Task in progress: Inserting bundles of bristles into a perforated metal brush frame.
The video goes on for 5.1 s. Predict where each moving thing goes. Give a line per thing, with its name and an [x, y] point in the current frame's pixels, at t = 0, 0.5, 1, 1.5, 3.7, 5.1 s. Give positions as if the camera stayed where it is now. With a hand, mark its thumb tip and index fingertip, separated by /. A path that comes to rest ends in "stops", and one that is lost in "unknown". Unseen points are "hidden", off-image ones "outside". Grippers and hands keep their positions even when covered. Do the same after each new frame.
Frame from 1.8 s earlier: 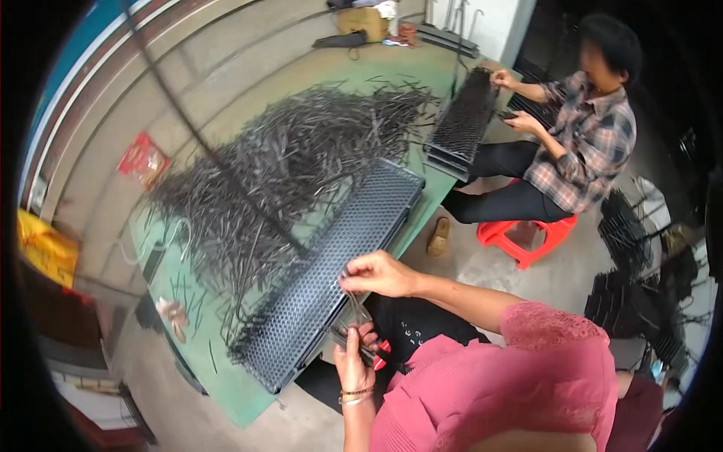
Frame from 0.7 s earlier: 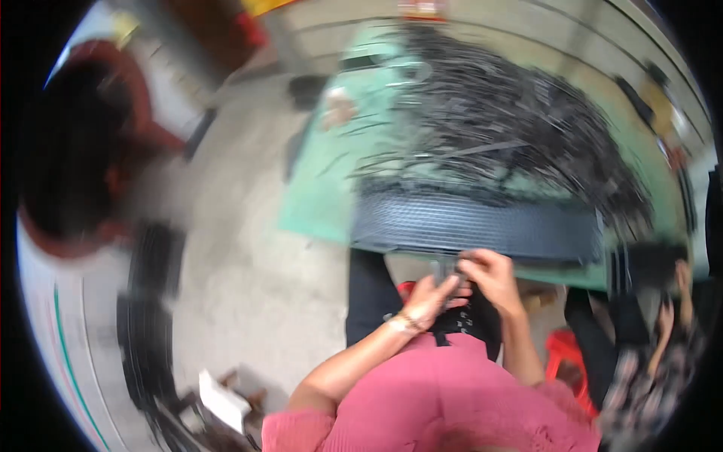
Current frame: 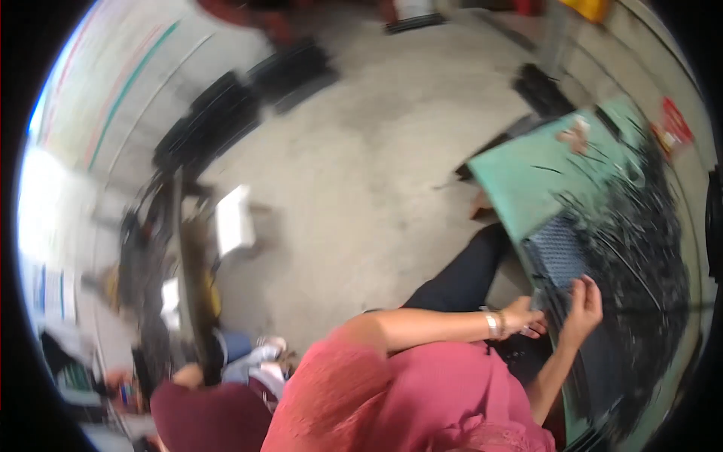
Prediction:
bundle of thin black bristle rods: [539, 307] [529, 315] [528, 323] [531, 306] [539, 302] [539, 307]
left hand: [543, 314]/[543, 313] [535, 322]/[536, 325] [535, 333]/[536, 332] [541, 313]/[541, 312] [548, 310]/[548, 309] [547, 315]/[548, 317]
right hand: [579, 285]/[582, 277] [629, 111]/[627, 109] [663, 163]/[670, 155] [603, 265]/[615, 255] [594, 273]/[600, 265] [598, 277]/[603, 265]

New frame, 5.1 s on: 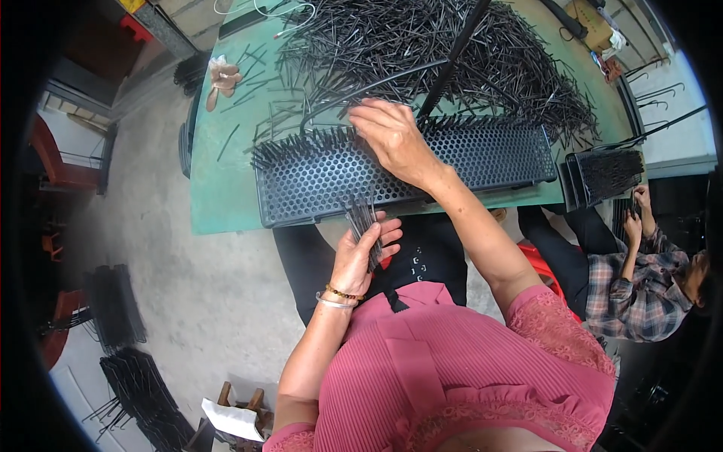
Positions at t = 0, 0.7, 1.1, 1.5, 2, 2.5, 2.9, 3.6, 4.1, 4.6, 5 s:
right hand: [366, 135]/[355, 121] [365, 140]/[355, 132] [363, 138]/[356, 127] [362, 143]/[357, 136] [386, 125]/[387, 114] [375, 135]/[373, 126] [373, 133]/[371, 128] [370, 132]/[372, 125] [367, 125]/[358, 116] [364, 121]/[357, 111] [366, 134]/[357, 122]

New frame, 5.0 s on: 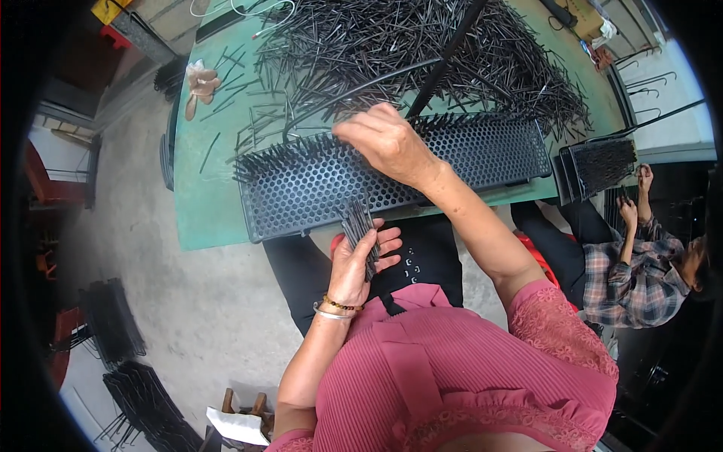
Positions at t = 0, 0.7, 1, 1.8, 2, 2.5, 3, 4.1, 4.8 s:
bundle of thin black bristle rods: [359, 229] [359, 229] [357, 231] [359, 233] [360, 233] [361, 232] [365, 232] [369, 234] [371, 238]
right hand: [353, 140]/[343, 128] [356, 199]/[359, 185] [371, 181]/[367, 176] [363, 136]/[365, 124] [361, 142]/[362, 131] [364, 149]/[362, 138] [376, 142]/[374, 128] [380, 131]/[380, 116] [388, 150]/[385, 135]

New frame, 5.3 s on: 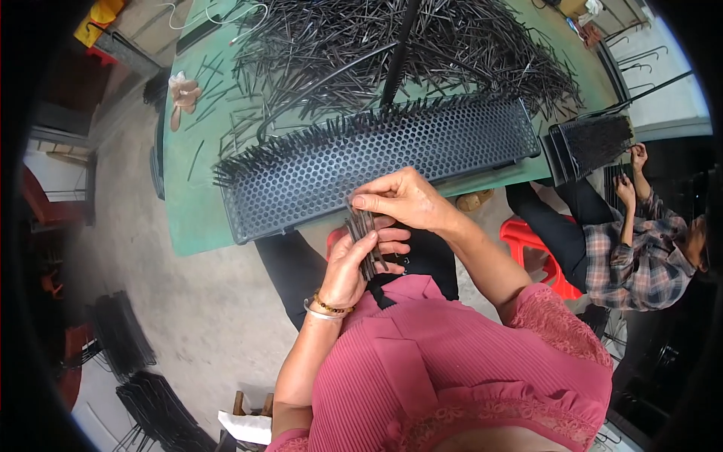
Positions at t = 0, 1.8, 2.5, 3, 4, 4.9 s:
bundle of thin black bristle rods: [364, 235] [361, 225] [362, 224] [372, 210] [366, 214] [386, 211]
left hand: [371, 230]/[389, 221] [366, 216]/[379, 218] [369, 217]/[377, 214] [382, 218]/[390, 213] [370, 213]/[383, 209] [391, 216]/[399, 211]
right hand: [359, 205]/[355, 203] [363, 133]/[357, 117] [361, 134]/[362, 124] [380, 179]/[375, 167] [385, 132]/[386, 118] [395, 189]/[386, 184]

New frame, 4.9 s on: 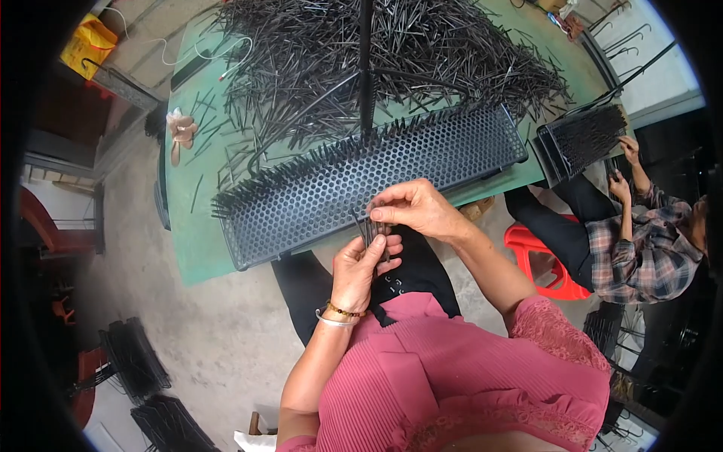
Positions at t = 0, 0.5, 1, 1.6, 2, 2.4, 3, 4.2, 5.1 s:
bundle of thin black bristle rods: [372, 232] [357, 235] [359, 232] [357, 232] [361, 231] [362, 231] [363, 224] [361, 228] [357, 225]
left hand: [377, 237]/[386, 231] [360, 231]/[371, 227] [363, 234]/[375, 231] [363, 235]/[374, 233] [365, 234]/[376, 232] [366, 234]/[378, 233] [366, 232]/[378, 228] [362, 235]/[375, 229] [356, 229]/[371, 223]
right hand: [377, 211]/[370, 207] [371, 131]/[367, 123] [367, 144]/[365, 132] [374, 147]/[374, 135] [365, 152]/[362, 140] [367, 149]/[366, 137] [365, 144]/[362, 132] [368, 140]/[366, 129] [380, 188]/[376, 178]

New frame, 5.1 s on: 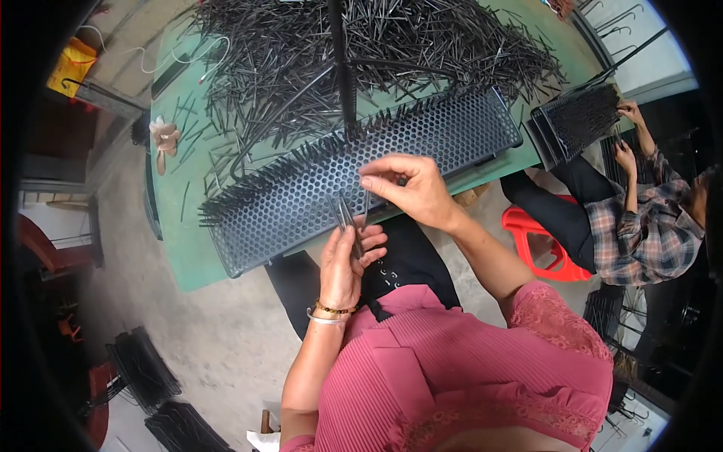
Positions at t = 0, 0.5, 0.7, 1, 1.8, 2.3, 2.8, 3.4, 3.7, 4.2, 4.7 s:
bundle of thin black bristle rods: [348, 223] [351, 220] [353, 219] [353, 221] [359, 221] [359, 215] [358, 217] [356, 210] [357, 212] stops
left hand: [347, 227]/[363, 219] [360, 231]/[371, 225] [357, 229]/[370, 224] [354, 229]/[370, 225] [358, 229]/[374, 225] [358, 225]/[373, 219] [365, 230]/[378, 224] [362, 225]/[378, 217] [366, 226]/[379, 219] stops
right hand: [368, 184]/[364, 174] [383, 123]/[380, 112] [369, 122]/[368, 110] [357, 127]/[355, 117] [363, 136]/[361, 124] [365, 136]/[362, 125] [363, 136]/[360, 124] [365, 205]/[361, 199] [380, 127]/[382, 100] [361, 132]/[358, 115] [363, 145]/[354, 134]

